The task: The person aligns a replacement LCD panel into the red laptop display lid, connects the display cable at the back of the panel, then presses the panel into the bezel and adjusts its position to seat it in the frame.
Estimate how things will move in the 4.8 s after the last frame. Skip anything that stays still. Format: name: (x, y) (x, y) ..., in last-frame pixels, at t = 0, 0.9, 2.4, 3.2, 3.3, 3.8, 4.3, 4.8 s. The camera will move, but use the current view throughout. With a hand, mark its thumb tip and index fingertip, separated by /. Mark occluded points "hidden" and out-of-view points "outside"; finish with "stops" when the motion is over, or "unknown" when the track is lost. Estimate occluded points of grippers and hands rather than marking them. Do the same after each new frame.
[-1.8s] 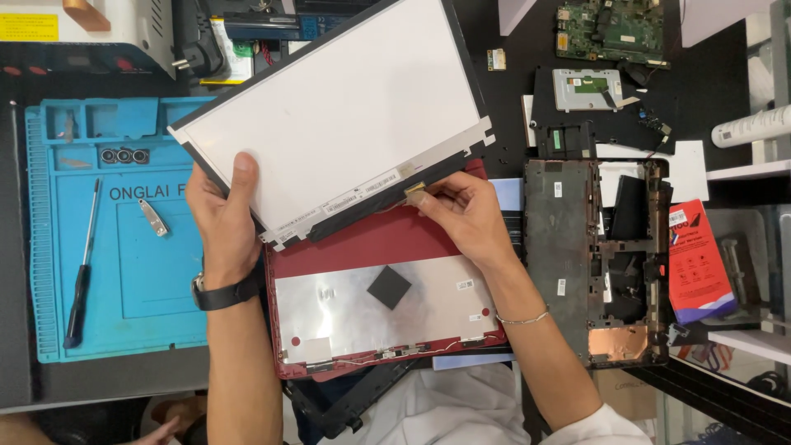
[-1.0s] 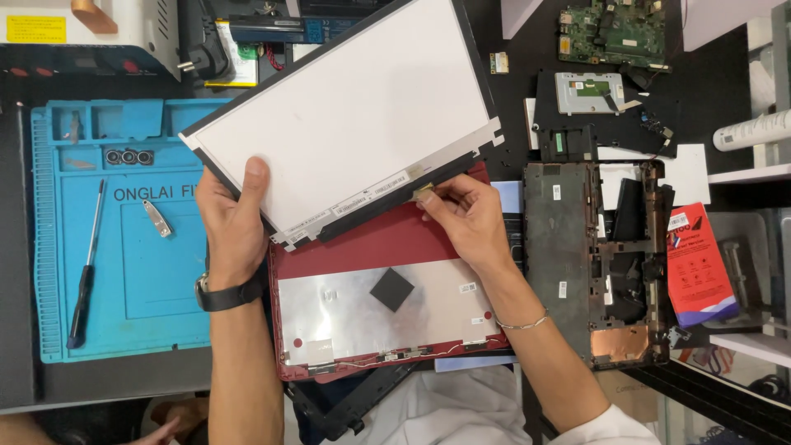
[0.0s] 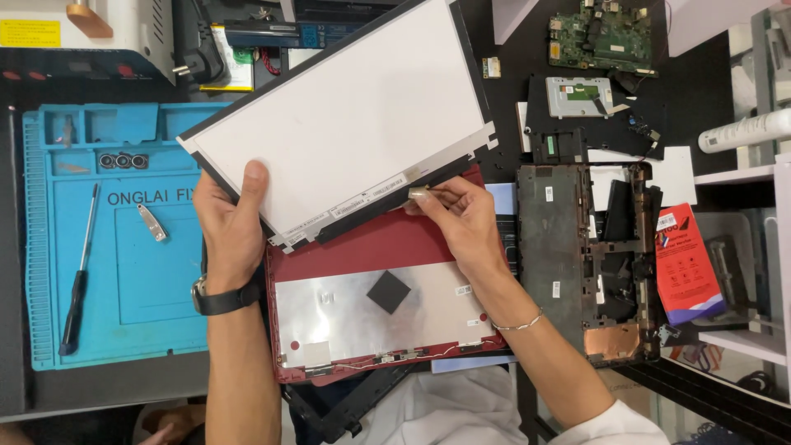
LCD panel: (345, 121) (345, 123) (347, 130) (351, 138) (351, 139) (353, 147) (358, 149) (361, 149)
display cable with taped connector: (418, 195) (417, 199) (424, 219) (424, 219) (424, 219) (424, 219) (424, 219) (439, 233)
right hand: (419, 195)/(414, 190) (422, 188)/(419, 190) (471, 188)/(438, 180) (412, 182)/(421, 178) (416, 181)/(426, 177) (468, 183)/(436, 189) (457, 229)/(456, 206) (431, 242)/(424, 229)

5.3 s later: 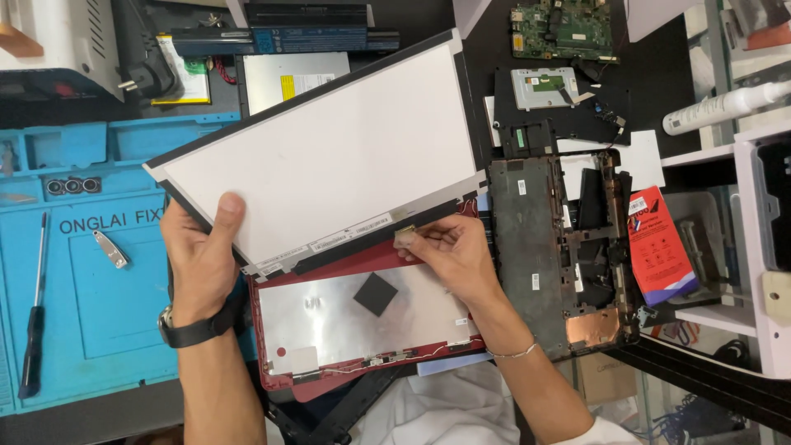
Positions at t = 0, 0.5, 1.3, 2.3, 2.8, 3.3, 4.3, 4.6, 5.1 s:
LCD panel: (329, 155) (334, 165) (331, 170) (323, 162) (322, 158) stops
display cable with taped connector: (405, 236) (401, 233) (394, 243) (391, 237) (390, 230) (389, 228) (390, 224) stops
left hand: (233, 198)/(228, 176) (238, 199)/(234, 178) (238, 197)/(235, 174) (223, 192)/(227, 170) (222, 190)/(224, 170) stops
right hand: (406, 239)/(402, 233) (400, 229)/(402, 233) (393, 217)/(404, 230) (397, 238)/(394, 230) (395, 231)/(392, 224) (393, 229)/(391, 224) (392, 221)/(386, 222) (391, 225)/(384, 219) (391, 218)/(386, 218)

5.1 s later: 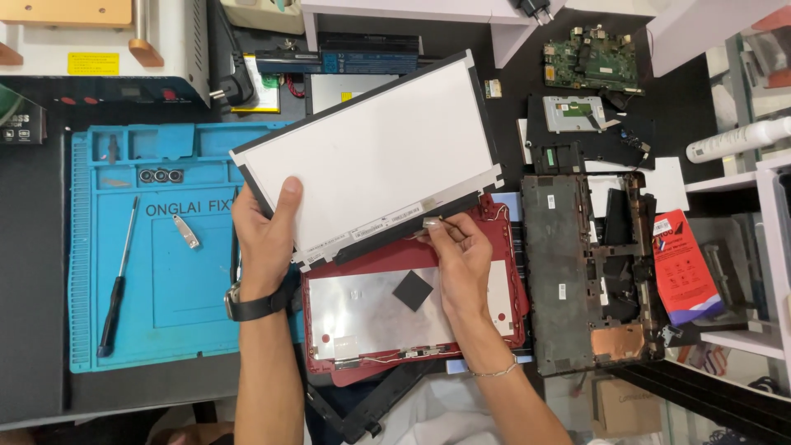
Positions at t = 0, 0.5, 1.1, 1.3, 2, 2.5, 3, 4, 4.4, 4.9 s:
LCD panel: (374, 161) (376, 164) (426, 347) (414, 363) (414, 326) (408, 315) stops
left hand: (292, 181)/(290, 168) (279, 201)/(278, 185) (344, 405)/(342, 378) (336, 429)/(339, 401) (333, 406)/(331, 370) (343, 401)/(334, 367) (341, 397)/(336, 366) (341, 396)/(328, 356) stops
right hand: (432, 221)/(427, 221) (508, 223)/(490, 213) (563, 258)/(497, 299) (521, 286)/(502, 295) (519, 315)/(507, 305) (509, 296)/(499, 288) (510, 295)/(510, 282) (507, 301)/(514, 288) stops

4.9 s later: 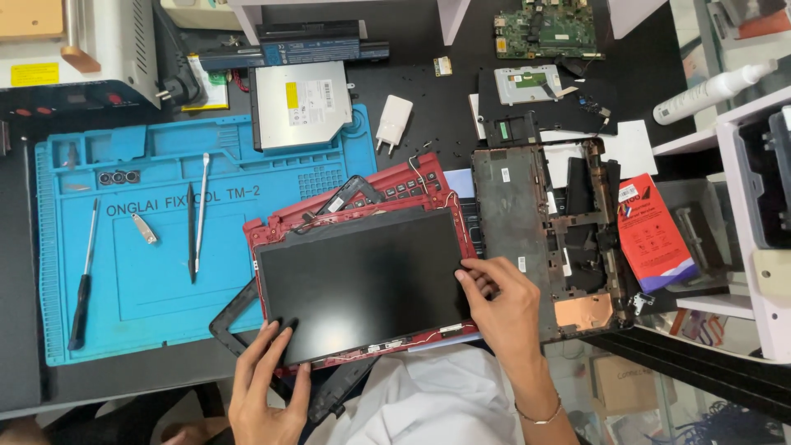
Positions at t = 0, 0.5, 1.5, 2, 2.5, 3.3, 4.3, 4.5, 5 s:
left hand: (305, 365)/(287, 331) (302, 366)/(290, 331) (301, 365)/(286, 334) (295, 366)/(288, 334) (298, 371)/(285, 339) (299, 363)/(284, 333) (300, 349)/(275, 316) (297, 348)/(275, 319) (291, 350)/(268, 324)
right hand: (462, 272)/(466, 262) (459, 280)/(462, 257) (481, 312)/(478, 284) (478, 320)/(476, 289) (477, 322)/(477, 296) (462, 328)/(473, 287) (456, 310)/(471, 277) (459, 304)/(472, 276) (459, 292)/(466, 272)

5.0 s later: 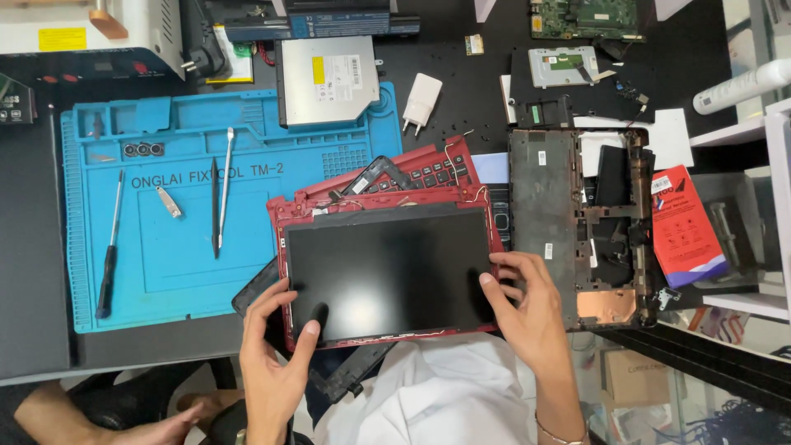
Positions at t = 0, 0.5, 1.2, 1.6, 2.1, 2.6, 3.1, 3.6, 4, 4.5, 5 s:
LCD panel: (389, 274) (386, 266) (383, 268) (384, 275) (392, 287) (399, 275) (436, 298) (425, 349) (395, 286) (364, 253) (384, 257)
red laptop display lid: (389, 272) (386, 266) (383, 268) (384, 276) (391, 290) (398, 277) (433, 298) (422, 350) (392, 289) (363, 256) (382, 260)
left hand: (315, 325)/(293, 299) (323, 321)/(292, 282) (312, 313)/(272, 274) (293, 313)/(255, 284) (287, 325)/(260, 290) (333, 358)/(315, 319) (286, 386)/(316, 336) (339, 371)/(355, 344) (346, 351)/(345, 313) (351, 334)/(348, 315) (261, 324)/(271, 302)
right hand: (485, 277)/(492, 257) (478, 290)/(488, 251) (481, 286)/(495, 250) (480, 278)/(491, 246) (505, 285)/(499, 243) (473, 300)/(468, 273) (497, 301)/(480, 271) (480, 308)/(459, 287) (524, 294)/(478, 272) (466, 276)/(447, 251) (498, 257)/(474, 238)

